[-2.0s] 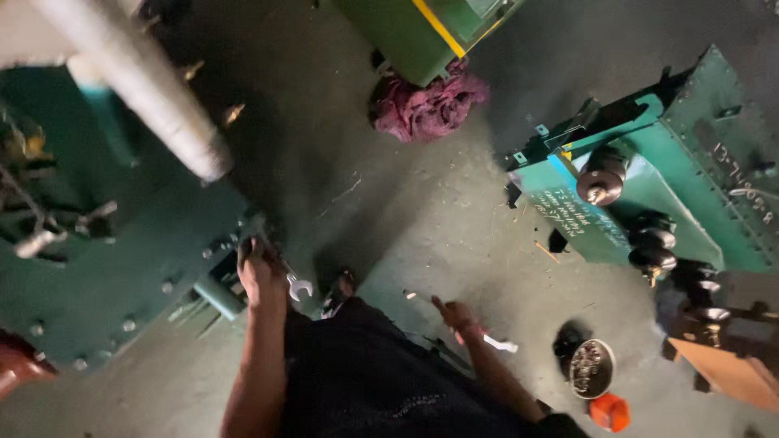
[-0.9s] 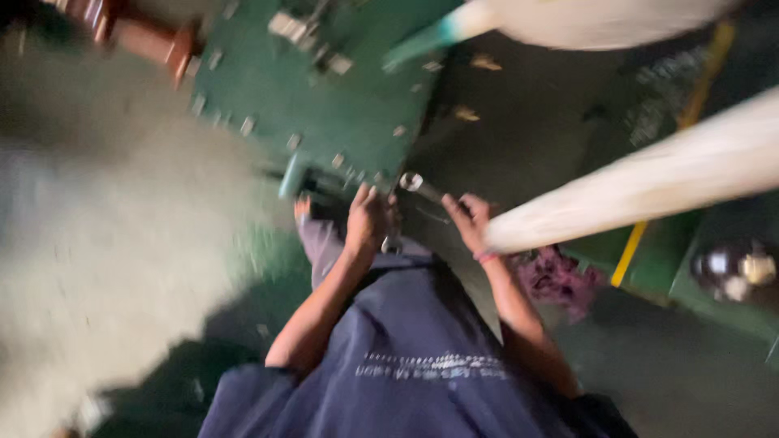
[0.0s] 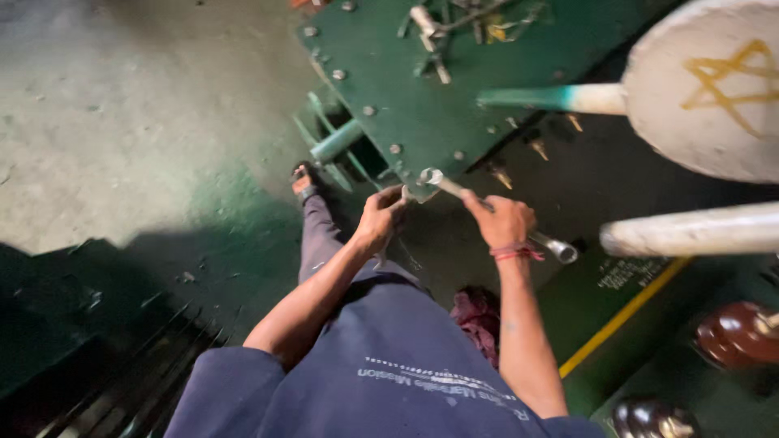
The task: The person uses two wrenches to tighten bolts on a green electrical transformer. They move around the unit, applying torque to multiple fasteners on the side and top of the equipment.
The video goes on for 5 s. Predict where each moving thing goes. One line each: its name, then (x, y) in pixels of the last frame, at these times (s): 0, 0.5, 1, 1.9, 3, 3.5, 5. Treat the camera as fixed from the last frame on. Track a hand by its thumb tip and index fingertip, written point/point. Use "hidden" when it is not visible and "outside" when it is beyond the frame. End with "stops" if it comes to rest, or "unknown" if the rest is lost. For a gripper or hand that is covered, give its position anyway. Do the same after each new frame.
long double ring wrench: (499, 215) (476, 169) (421, 214) (469, 192) (470, 163) (472, 174) (470, 144)
open-end wrench: (391, 229) (362, 189) (378, 191) hidden hidden (369, 197) hidden
left hand: (405, 191)/(408, 185) (384, 161)/(392, 159) (409, 152)/(402, 157) (412, 158)/(407, 160) (397, 134)/(391, 144) (403, 153)/(399, 155) (412, 109)/(403, 123)
right hand: (466, 195)/(486, 212) (437, 164)/(462, 172) (422, 194)/(433, 206) (438, 188)/(454, 190) (430, 172)/(463, 172) (455, 176)/(483, 183) (438, 147)/(472, 156)

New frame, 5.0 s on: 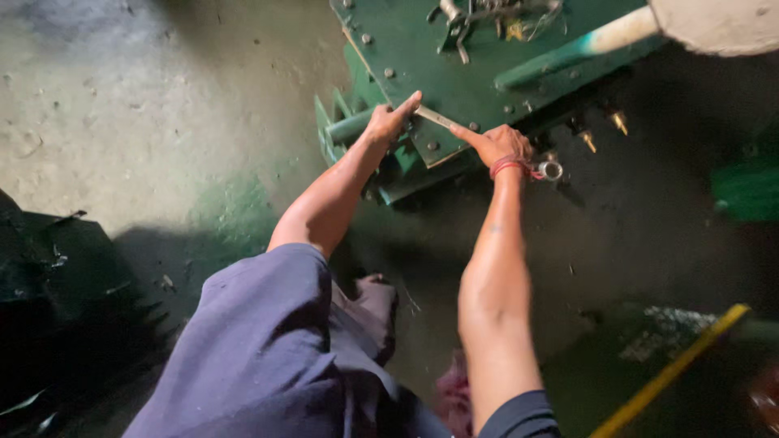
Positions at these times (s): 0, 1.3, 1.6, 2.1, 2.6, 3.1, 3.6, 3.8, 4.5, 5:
long double ring wrench: (481, 140) (484, 141) (478, 168) (486, 195) (479, 162) (468, 171) (466, 172) (465, 166) (491, 221) (479, 227)
open-end wrench: hidden hidden hidden (387, 193) (390, 168) (397, 173) (375, 174) (369, 156) (383, 190) (388, 192)
left hand: (426, 91)/(416, 115) (418, 99)/(414, 108) (423, 115)/(424, 132) (417, 144)/(421, 168) (400, 125)/(405, 134) (407, 132)/(408, 142) (393, 141)/(404, 141) (392, 131)/(400, 135) (404, 172)/(409, 178) (412, 170)/(423, 168)
right hand: (448, 136)/(483, 157) (455, 130)/(485, 154) (457, 154)/(477, 181) (469, 178)/(489, 203) (462, 150)/(485, 176) (459, 145)/(480, 171) (455, 155)/(475, 186) (453, 148)/(473, 180) (492, 210)/(494, 245) (481, 215)/(485, 247)

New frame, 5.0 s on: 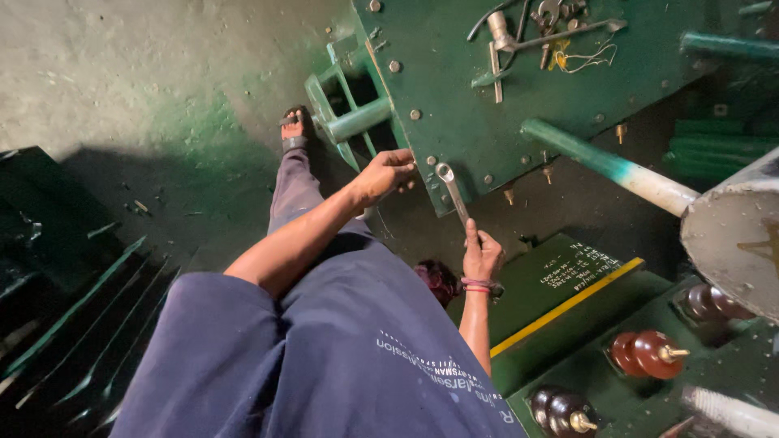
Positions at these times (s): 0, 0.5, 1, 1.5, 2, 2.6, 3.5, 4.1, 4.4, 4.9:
long double ring wrench: (469, 229) (501, 183) (487, 194) (481, 168) (466, 201) (488, 179) (468, 155) (412, 179) (390, 187) (375, 161)
open-end wrench: (388, 191) (392, 183) (385, 173) (388, 173) (391, 172) (368, 129) (362, 124) (387, 189) (387, 215) (428, 243)
left hand: (415, 171)/(426, 168) (444, 154)/(429, 143) (440, 143)/(425, 132) (440, 111)/(430, 109) (429, 140)/(425, 133) (397, 123)/(400, 126) (426, 96)/(417, 89) (384, 145)/(395, 155) (389, 162)/(397, 160) (401, 141)/(399, 133)
right hand: (473, 221)/(470, 245) (488, 178)/(506, 190) (477, 188)/(492, 205) (454, 170)/(474, 178) (457, 192)/(467, 211) (491, 169)/(490, 198) (460, 148)/(472, 170) (423, 184)/(430, 178) (397, 212)/(398, 204) (425, 244)/(409, 252)

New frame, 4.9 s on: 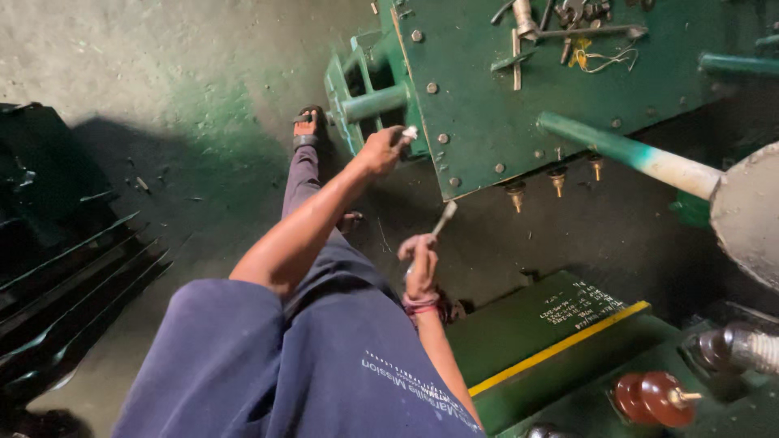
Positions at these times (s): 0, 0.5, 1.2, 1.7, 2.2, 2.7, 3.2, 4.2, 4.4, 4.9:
long double ring wrench: (385, 156) (358, 155) (362, 183) (361, 203) (365, 247) (360, 186) (411, 157) (422, 219) (445, 207) (443, 194)
open-end wrench: (430, 241) (431, 262) (438, 197) (440, 221) (435, 241) (407, 212) (379, 181) (369, 121) (371, 135) (364, 127)
left hand: (413, 137)/(412, 131) (428, 151)/(429, 157) (368, 192)/(355, 201) (357, 225)/(321, 242) (375, 250)/(349, 268) (367, 188)/(371, 198) (385, 147)/(388, 179) (403, 102)/(413, 105) (399, 105)/(409, 105) (408, 112)/(417, 111)
right hand: (426, 240)/(409, 249) (431, 266)/(422, 276) (441, 198)/(426, 211) (426, 233)/(432, 250) (426, 254)/(431, 273) (395, 227)/(401, 230) (421, 146)/(391, 146) (426, 207)/(408, 224) (438, 191)/(425, 219) (441, 164)/(432, 204)

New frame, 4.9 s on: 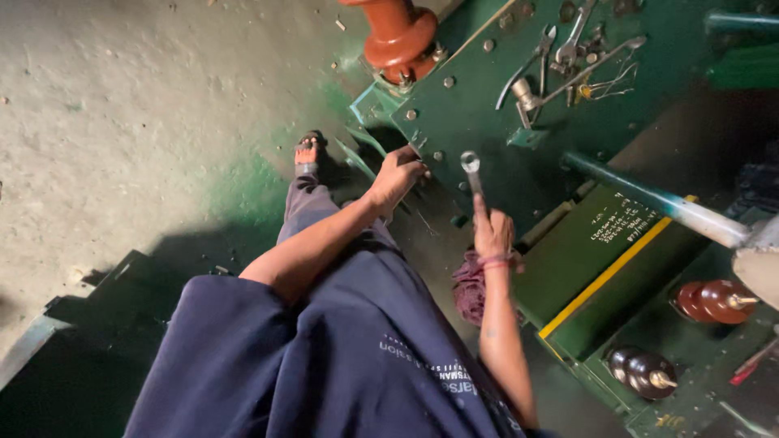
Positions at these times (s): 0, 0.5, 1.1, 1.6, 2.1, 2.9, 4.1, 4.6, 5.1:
long double ring wrench: (483, 219) (449, 214) (482, 202) (492, 192) (495, 180) (481, 225) (475, 225) (475, 231) (464, 203)
open-end wrench: (398, 195) hidden hidden hidden hidden (380, 175) (388, 181) stops
left hand: (431, 168)/(437, 162) (441, 148)/(424, 144) (440, 152)/(432, 147) (440, 155)/(428, 146) (439, 147)/(429, 144) (408, 156)/(413, 153) (410, 139)/(415, 139) (411, 149)/(418, 146) (442, 150)/(415, 111)
right hand: (474, 198)/(476, 226) (458, 191)/(469, 188) (456, 181)/(468, 201) (458, 178)/(477, 189) (474, 188)/(496, 193) (484, 225)/(476, 252) (479, 227)/(476, 248) (478, 231)/(474, 253) (469, 205)/(465, 222)

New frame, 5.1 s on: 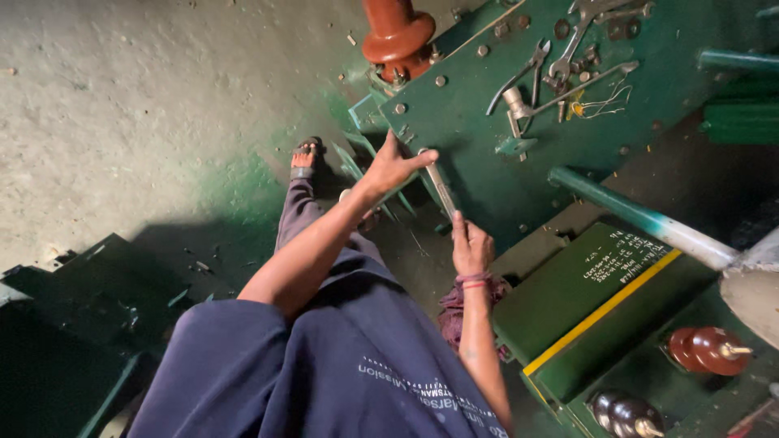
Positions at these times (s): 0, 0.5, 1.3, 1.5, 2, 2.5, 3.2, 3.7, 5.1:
long double ring wrench: (453, 215) (461, 208) (373, 202) (424, 204) (473, 180) (454, 193) (392, 213) (485, 191) (487, 140)
open-end wrench: (376, 180) (372, 183) (361, 169) (366, 169) (360, 172) (360, 170) (364, 181) (364, 168) (354, 125)
left hand: (433, 154)/(410, 115) (436, 146)/(408, 129) (427, 143)/(407, 151) (429, 143)/(411, 145) (430, 144)/(392, 135) (435, 142)/(396, 118) (437, 155)/(398, 130) (430, 153)/(398, 123) (434, 101)/(404, 97)
right hand: (457, 216)/(453, 235) (458, 247)/(480, 242) (302, 256)/(319, 245) (420, 282)/(430, 263) (500, 219)/(501, 213) (467, 255)/(484, 245) (358, 242)/(359, 261) (474, 181)/(490, 201) (466, 129)/(489, 145)

